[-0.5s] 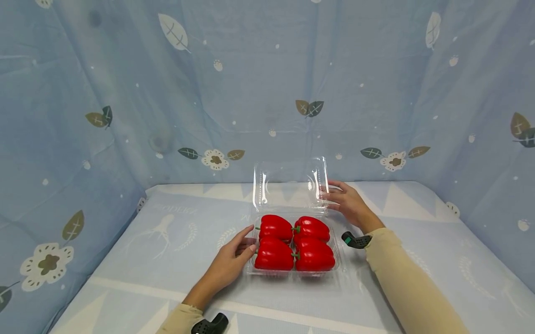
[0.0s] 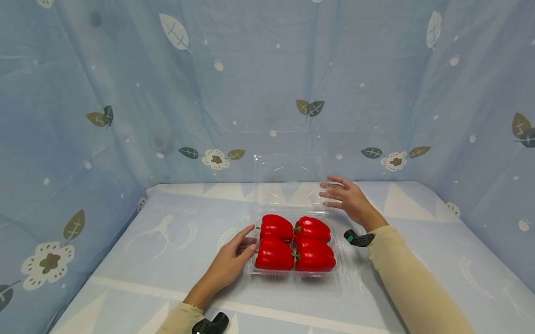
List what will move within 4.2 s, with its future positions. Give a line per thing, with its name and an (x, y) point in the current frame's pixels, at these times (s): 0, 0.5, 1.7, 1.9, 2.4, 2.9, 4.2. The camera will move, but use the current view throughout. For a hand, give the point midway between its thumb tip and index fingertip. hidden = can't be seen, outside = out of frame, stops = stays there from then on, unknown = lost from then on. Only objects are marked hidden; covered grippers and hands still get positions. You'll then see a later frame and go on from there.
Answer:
right hand: (325, 183) (327, 176) (330, 173) (332, 171) (334, 177) (335, 193) (335, 235)

